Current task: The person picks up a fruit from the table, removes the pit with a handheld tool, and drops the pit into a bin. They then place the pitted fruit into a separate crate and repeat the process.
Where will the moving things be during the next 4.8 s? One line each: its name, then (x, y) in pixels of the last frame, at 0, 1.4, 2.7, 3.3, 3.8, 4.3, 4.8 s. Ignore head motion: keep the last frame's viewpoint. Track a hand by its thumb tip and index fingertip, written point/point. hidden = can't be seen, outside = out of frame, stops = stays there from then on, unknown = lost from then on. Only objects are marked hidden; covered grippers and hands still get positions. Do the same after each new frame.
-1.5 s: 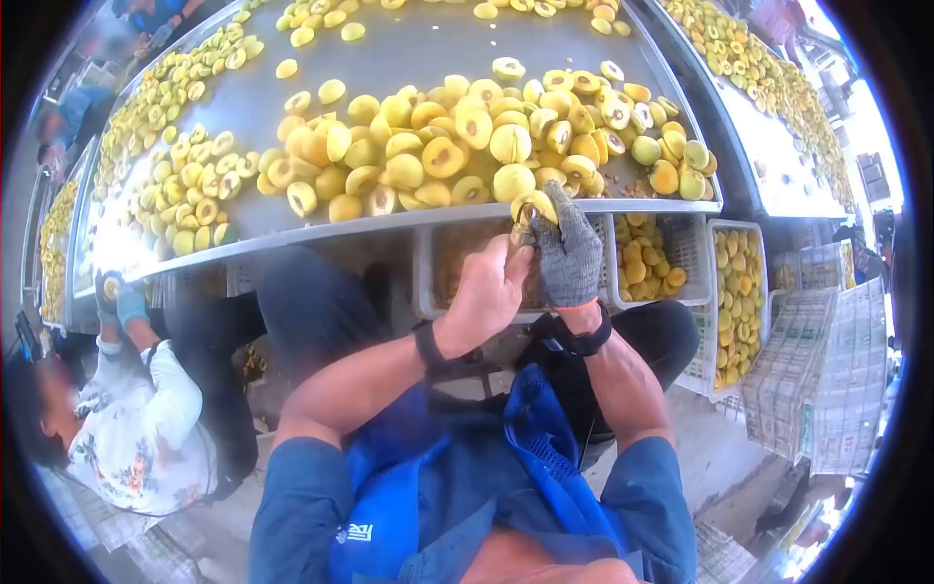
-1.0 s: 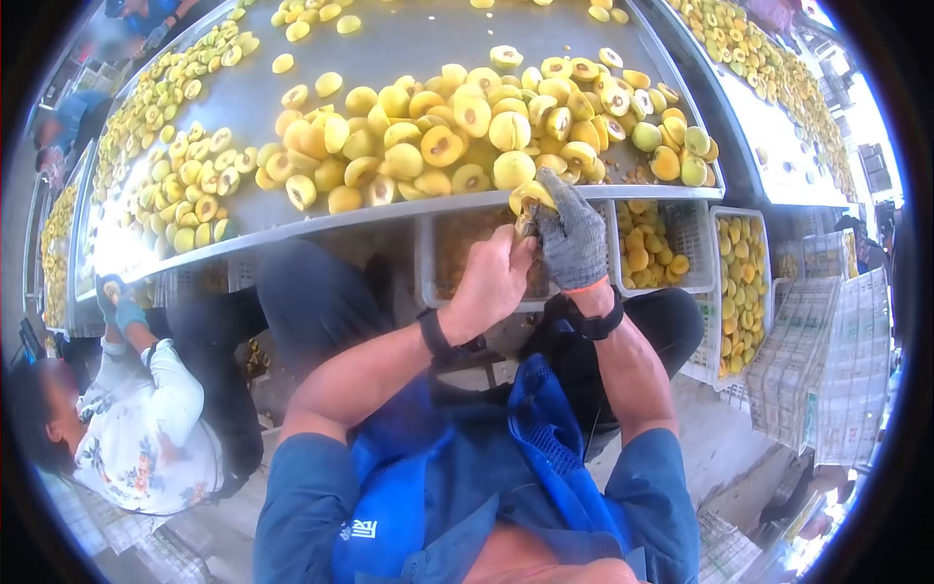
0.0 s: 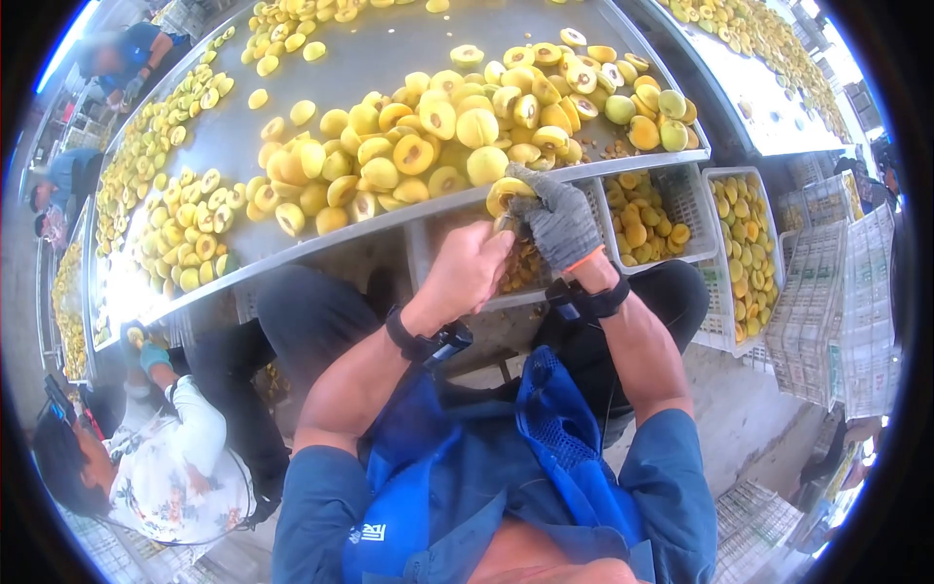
wooden-handled pitting tool: (504, 223) (469, 246) (491, 237) (492, 233) (497, 235) (495, 234) (508, 244)
yellow peach half: (509, 193) (596, 212) hidden hidden hidden hidden hidden
left hand: (513, 234)/(504, 263) (475, 258)/(458, 254) (497, 252)/(489, 269) (500, 246)/(491, 271) (507, 249)/(506, 273) (506, 245)/(498, 271) (515, 256)/(500, 273)
right hand: (514, 203)/(512, 172) (598, 210)/(605, 195) (510, 222)/(508, 179) (510, 220)/(516, 171) (516, 223)/(516, 176) (512, 228)/(514, 179) (528, 227)/(518, 189)

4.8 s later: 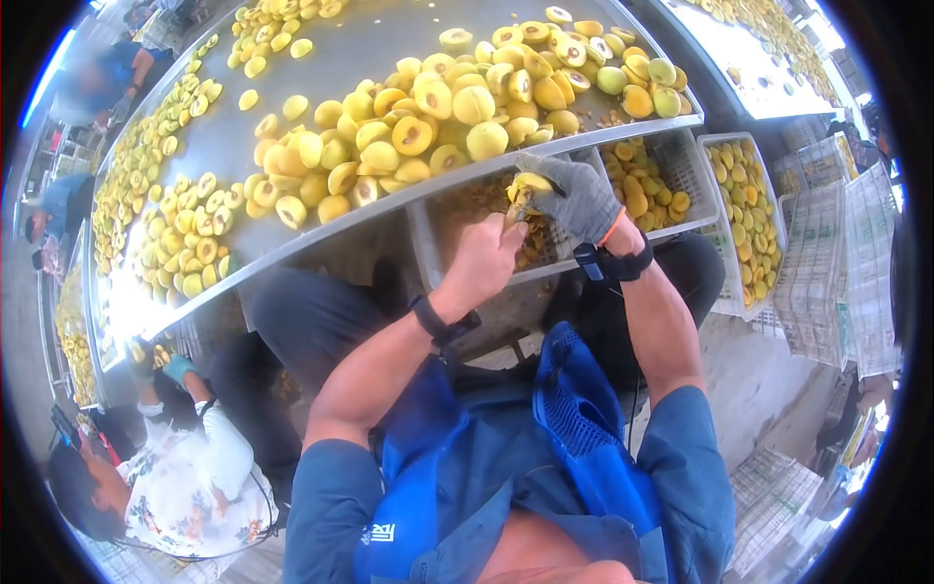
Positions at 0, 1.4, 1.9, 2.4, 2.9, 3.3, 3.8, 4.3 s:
wooden-handled pitting tool: (515, 213) (518, 252) (490, 234) (504, 236) (502, 219) (504, 212) (492, 202) (500, 205)
yellow peach half: (530, 185) (534, 213) (629, 165) hidden hidden hidden hidden hidden
yellow peach half: hidden hidden hidden hidden (583, 107) (539, 170) (515, 172) (511, 176)
left hand: (523, 224)/(510, 243) (510, 240)/(520, 275) (500, 247)/(473, 251) (512, 251)/(485, 249) (514, 230)/(494, 240) (509, 221)/(504, 241) (496, 212)/(510, 238) (506, 211)/(518, 243)
right hand: (534, 195)/(520, 158) (542, 231)/(519, 190) (630, 171)/(634, 158) (555, 117)/(567, 108) (584, 123)/(582, 88) (533, 189)/(527, 145) (513, 189)/(518, 149) (510, 192)/(515, 151)

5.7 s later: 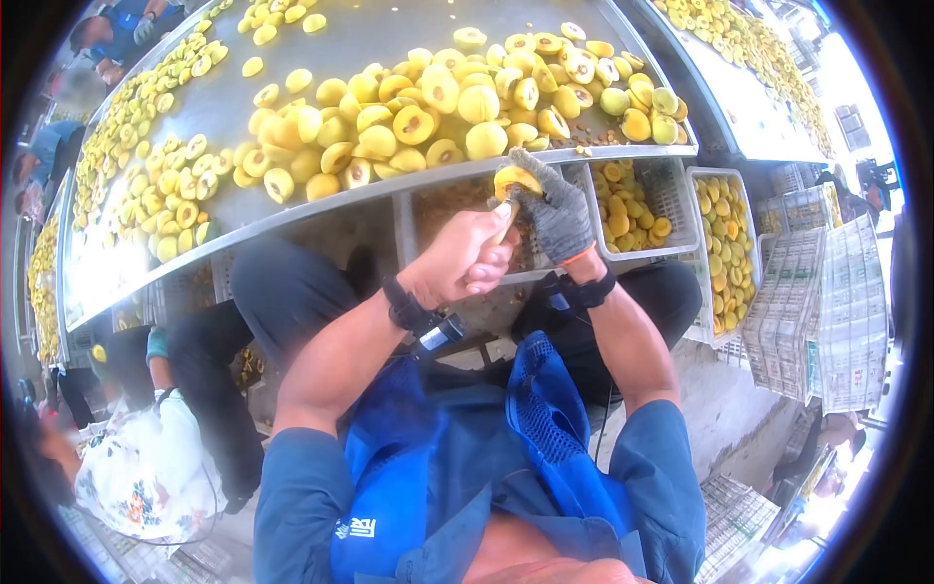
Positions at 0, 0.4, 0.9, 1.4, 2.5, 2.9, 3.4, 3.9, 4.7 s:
yellow peach half: (517, 181) (517, 181) (518, 185) (521, 185) (528, 183) (521, 184) (523, 196) (558, 188) hidden
left hand: (504, 209)/(511, 242) (505, 209)/(509, 246) (501, 211)/(513, 244) (503, 211)/(513, 252) (512, 211)/(514, 253) (518, 214)/(514, 256) (509, 222)/(501, 262) (494, 228)/(487, 254) (499, 228)/(475, 233)
right hand: (516, 195)/(516, 156) (522, 195)/(519, 157) (521, 198)/(516, 161) (527, 194)/(519, 157) (535, 199)/(528, 159) (525, 198)/(524, 157) (528, 207)/(519, 170) (557, 184)/(554, 164) (554, 120)/(567, 118)

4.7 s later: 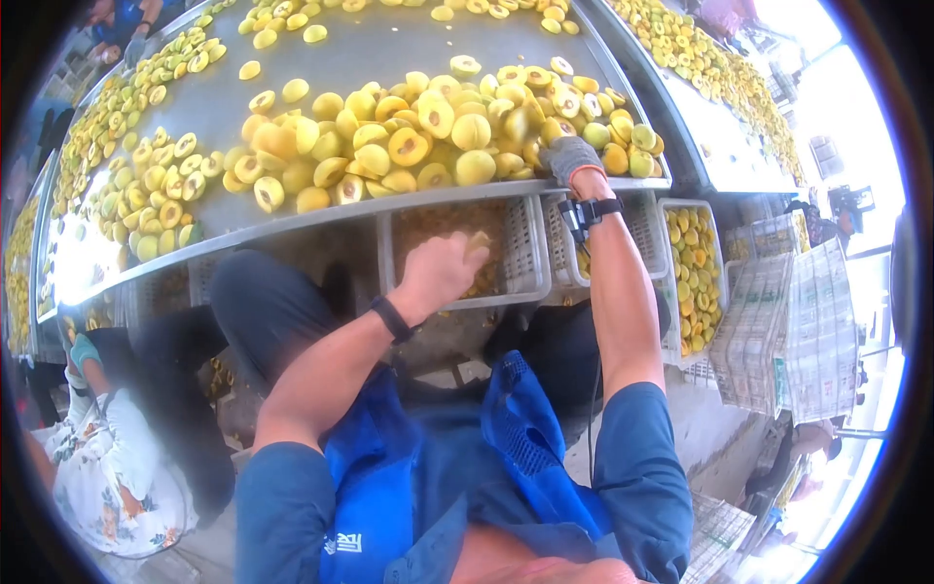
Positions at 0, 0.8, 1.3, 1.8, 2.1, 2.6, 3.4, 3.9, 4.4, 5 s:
wooden-handled pitting tool: (477, 242) (472, 198) (496, 214) (485, 209) (491, 214) (500, 225) (494, 223) (506, 225) (504, 236) (503, 242)
yellow peach half: hidden (519, 191) (497, 201) (510, 194) (503, 194) (510, 202) (508, 195) (518, 203) stops
left hand: (486, 251)/(462, 255) (486, 205)/(474, 214) (490, 216)/(485, 208) (489, 216)/(482, 231) (491, 220)/(489, 248) (502, 230)/(498, 261) (491, 213)/(501, 241) (503, 227)/(507, 259) stops
right hand: (540, 151)/(552, 150) (515, 198)/(522, 162) (500, 218)/(499, 190) (512, 204)/(520, 174) (507, 204)/(522, 172) (512, 213)/(515, 178) (512, 207)/(520, 177) (518, 212)/(525, 176) (514, 210)/(522, 184) (518, 212)/(519, 184)

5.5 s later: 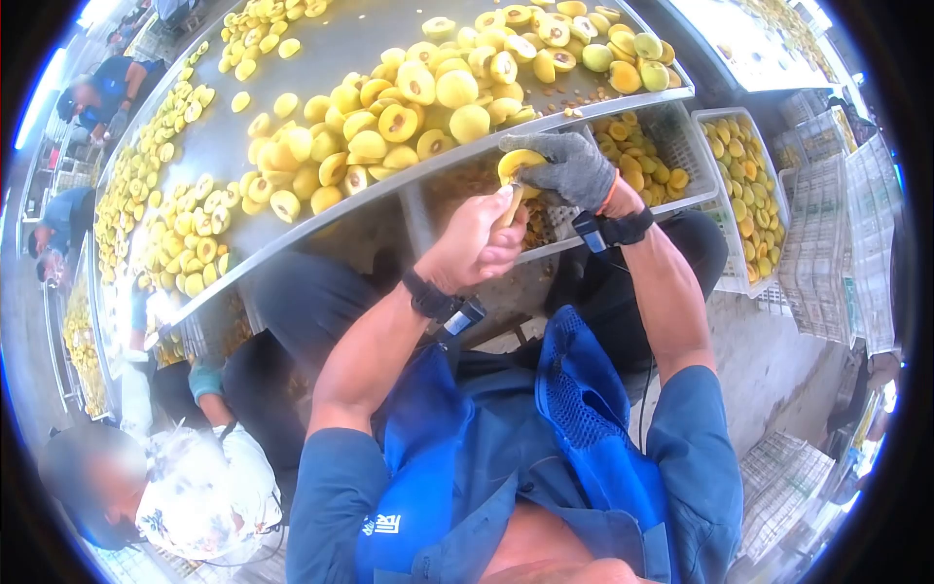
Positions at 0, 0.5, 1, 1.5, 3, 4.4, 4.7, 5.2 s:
wooden-handled pitting tool: (509, 207) (508, 209) (502, 188) (500, 189) (467, 184) (479, 167) (475, 173) (469, 172)
left hand: (504, 187)/(520, 216) (503, 191)/(515, 224) (514, 182)/(502, 222) (510, 185)/(505, 225) (457, 206)/(440, 202) (481, 180)/(474, 193) stops
right hand: (522, 171)/(508, 152) (520, 178)/(508, 161) (514, 171)/(502, 142) (513, 175)/(502, 150) (540, 161)/(530, 133) (505, 143)/(500, 111) (503, 155)/(492, 133) (494, 161)/(494, 127)

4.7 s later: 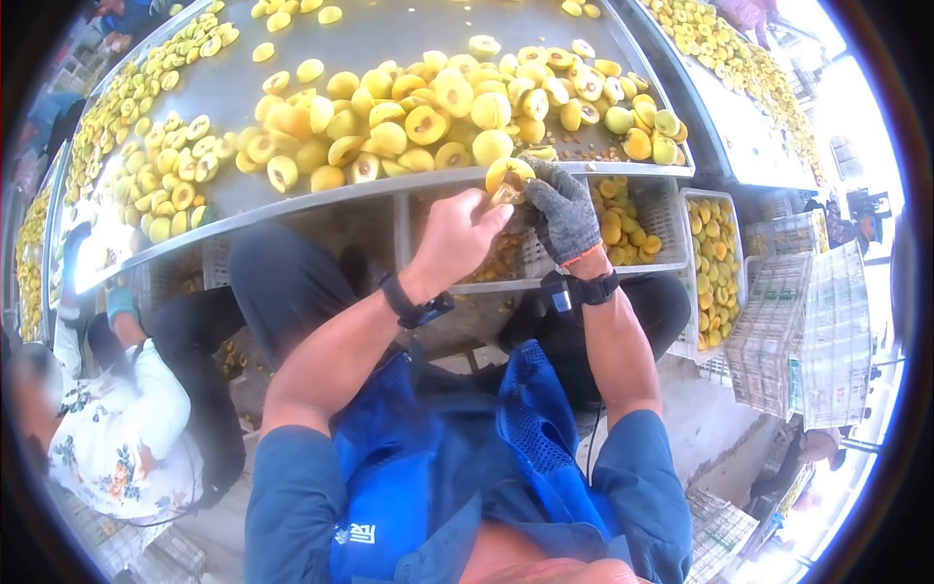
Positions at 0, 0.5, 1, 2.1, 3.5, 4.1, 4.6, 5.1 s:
wooden-handled pitting tool: (499, 197) (494, 195) (502, 197) (514, 206) (524, 221) (520, 240) (491, 198) (499, 209)
yellow peach half: (509, 178) (514, 177) (516, 176) (526, 188) (530, 192) (541, 205) (617, 200) hidden
left hand: (504, 207)/(491, 219) (501, 209)/(486, 215) (510, 209)/(503, 240) (514, 213)/(509, 245) (523, 221)/(520, 257) (515, 226)/(521, 263) (491, 212)/(483, 235) (506, 218)/(484, 237)
right hand: (528, 188)/(520, 164) (519, 191)/(527, 160) (522, 189)/(532, 159) (532, 198)/(544, 160) (535, 199)/(540, 166) (540, 217)/(530, 185) (616, 197)/(626, 179) (534, 145)/(547, 148)

